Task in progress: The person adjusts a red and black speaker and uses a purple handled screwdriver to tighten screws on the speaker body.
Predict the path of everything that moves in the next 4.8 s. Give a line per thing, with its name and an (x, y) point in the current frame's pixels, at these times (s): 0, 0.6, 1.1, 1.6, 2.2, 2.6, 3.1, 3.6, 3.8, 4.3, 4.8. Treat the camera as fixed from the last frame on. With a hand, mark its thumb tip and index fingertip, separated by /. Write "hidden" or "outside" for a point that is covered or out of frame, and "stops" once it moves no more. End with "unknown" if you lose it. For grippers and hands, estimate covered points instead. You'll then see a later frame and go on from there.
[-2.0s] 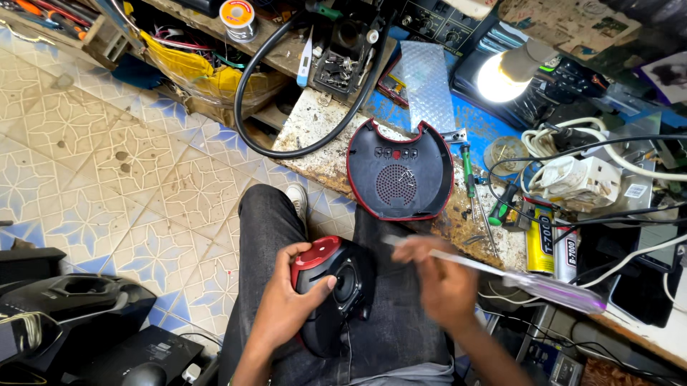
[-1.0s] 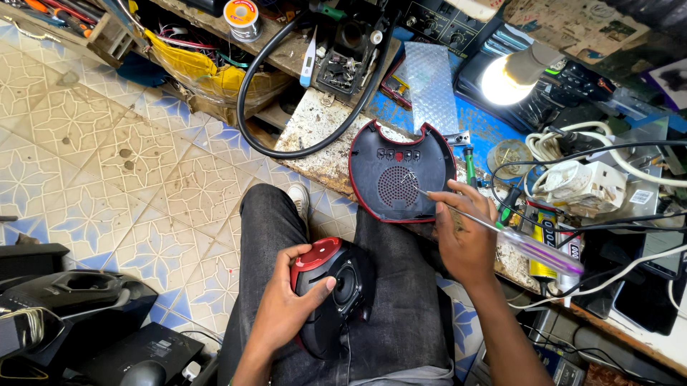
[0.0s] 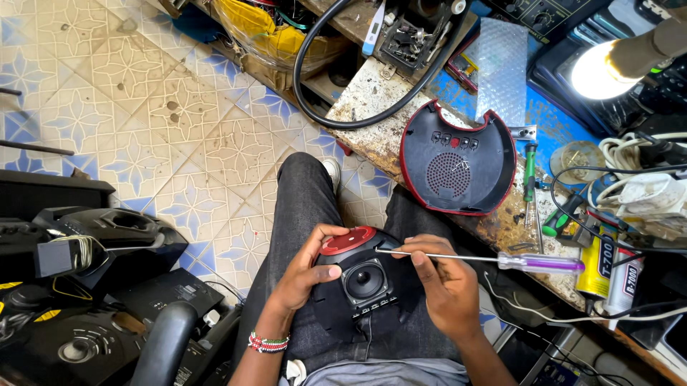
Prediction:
red and black speaker body: (360, 279) (361, 280) (360, 282) (362, 285) (362, 287) (361, 287) (360, 286) (362, 287) (363, 287) (366, 291) (367, 291)
purple handled screwdriver: (485, 259) (491, 268) (498, 268) (475, 258) (479, 266) (480, 289) (482, 292) (473, 288) (463, 291) (460, 317) (467, 306)
left hand: (339, 269)/(346, 235) (339, 275)/(348, 236) (341, 278)/(354, 234) (365, 266)/(377, 245) (366, 267)/(372, 259) (368, 267)/(373, 257) (367, 276)/(369, 233) (372, 280)/(374, 236) (371, 277)/(374, 237) (374, 289)/(380, 247) (372, 287)/(375, 248)
right hand: (416, 255)/(399, 253) (417, 258)/(401, 253) (421, 263)/(405, 259) (414, 261)/(395, 261) (411, 264)/(393, 261) (401, 275)/(388, 266) (414, 267)/(404, 261) (404, 265)/(394, 258) (400, 264)/(390, 254) (391, 258)/(402, 277) (471, 367)/(500, 277)

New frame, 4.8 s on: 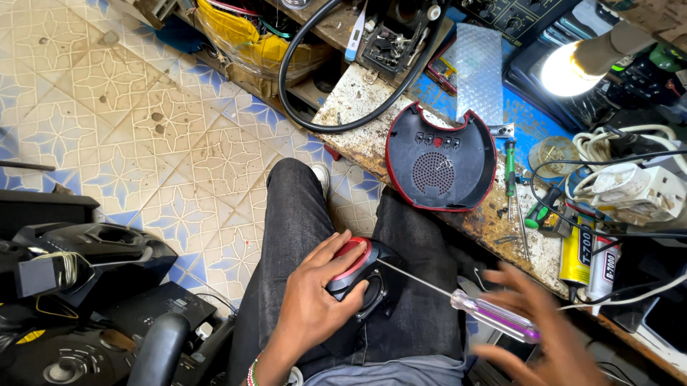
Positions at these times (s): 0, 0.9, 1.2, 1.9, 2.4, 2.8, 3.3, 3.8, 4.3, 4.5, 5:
red and black speaker body: (360, 289) (374, 290) (365, 296) (346, 300) (334, 303) (321, 275) (329, 262) (330, 254) (335, 260) stops
purple handled screwdriver: (457, 299) (480, 305) (476, 305) (462, 310) (447, 307) (460, 332) (438, 316) (418, 306) (511, 227) (510, 228) (517, 227)
left hand: (364, 286)/(366, 247) (373, 275)/(381, 250) (368, 261)/(357, 233) (359, 227)/(338, 246) (345, 259)/(346, 245) (336, 299)/(325, 218) (350, 302)/(324, 220) (332, 264)/(301, 215) (325, 263)/(305, 219) (328, 267)/(308, 218) (326, 270)/(308, 219)
right hand: (465, 359)/(487, 269) (527, 325)/(541, 338) (502, 330)/(525, 331) (493, 345)/(506, 324) (480, 342)/(484, 316) outside/(509, 365) (464, 336)/(456, 314) (374, 296)/(355, 295) (482, 203)/(468, 193) stops

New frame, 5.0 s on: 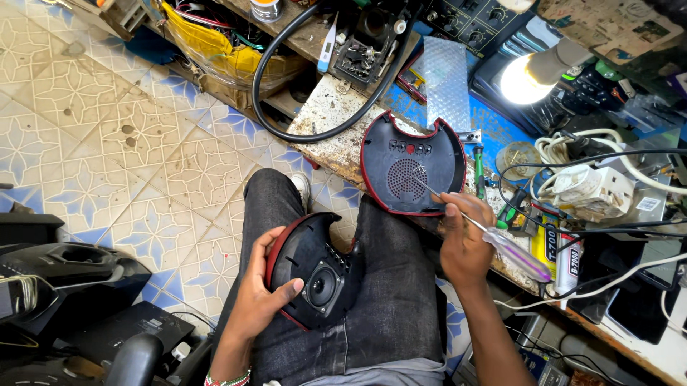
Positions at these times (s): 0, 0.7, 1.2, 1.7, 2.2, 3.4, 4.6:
red and black speaker body: (310, 270) (309, 273) (305, 274) (306, 274) (307, 275) (321, 269) (341, 261)
purple handled screwdriver: (483, 229) (389, 269) (383, 271) (382, 265) (384, 269) (409, 303) (434, 303)
left hand: (301, 281)/(282, 230) (288, 282)/(286, 228) (285, 284)/(284, 228) (285, 287)/(284, 229) (286, 287)/(285, 231) (344, 288)/(312, 241) (365, 282)/(339, 242)
right hand: (452, 209)/(441, 199) (358, 267)/(341, 267) (348, 270)/(332, 269) (353, 266)/(336, 269) (350, 269)/(336, 267) (366, 295)/(361, 303) (484, 307)/(482, 339)

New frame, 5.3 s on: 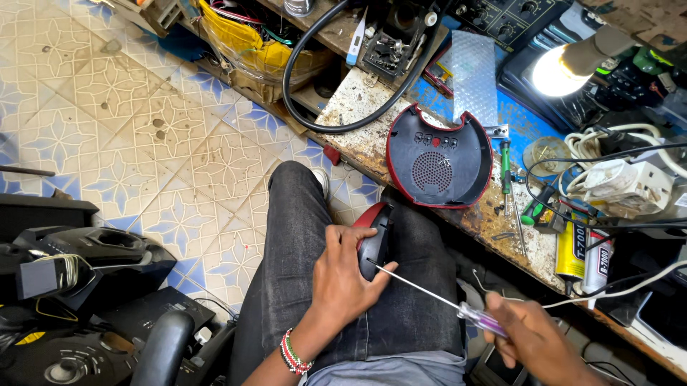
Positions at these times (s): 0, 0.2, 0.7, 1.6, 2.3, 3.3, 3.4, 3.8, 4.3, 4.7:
red and black speaker body: (372, 243) (367, 241) (366, 240) (370, 240) (364, 239) (364, 237) (362, 242) (355, 254) stops
purple handled screwdriver: (455, 307) (454, 293) (453, 293) (449, 284) (519, 209) (543, 234) (529, 251) (457, 272) (445, 263) (439, 261)
left hand: (391, 265)/(370, 230) (388, 260)/(364, 226) (395, 263)/(364, 226) (389, 254)/(360, 224) (374, 249)/(346, 201) (361, 238)/(343, 201) (358, 243)/(342, 201) (329, 257)/(342, 210) (337, 255)/(345, 210) (343, 258)/(349, 212)
right hand: (495, 298)/(490, 339) (476, 351)/(495, 291) (499, 344)/(498, 284) (422, 288)/(413, 270) (469, 178)/(458, 172) (479, 200)/(462, 201) (466, 216)/(450, 215) (394, 255)/(382, 250) (385, 244)/(373, 236) (380, 243)/(369, 237)

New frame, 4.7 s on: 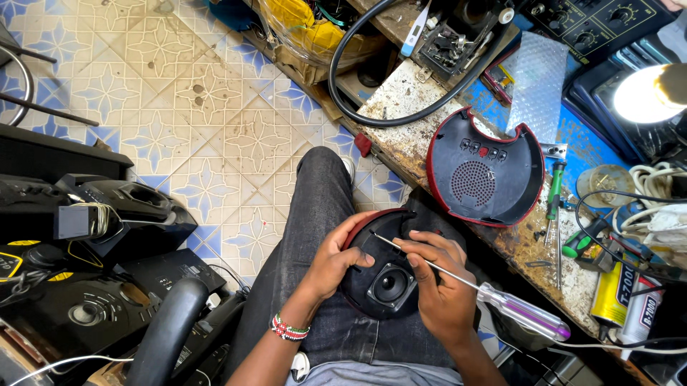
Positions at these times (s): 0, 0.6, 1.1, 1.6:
red and black speaker body: (383, 264) (388, 264) (403, 270) (404, 268)
purple handled screwdriver: (476, 287) (460, 304) (500, 338) (494, 319)
left hand: (369, 263)/(381, 216) (386, 274)/(385, 224) (412, 278)/(382, 246) (412, 274)/(414, 266)
right hand: (413, 257)/(402, 247) (405, 258)/(398, 252) (430, 277)/(422, 301) (454, 339)/(458, 280)

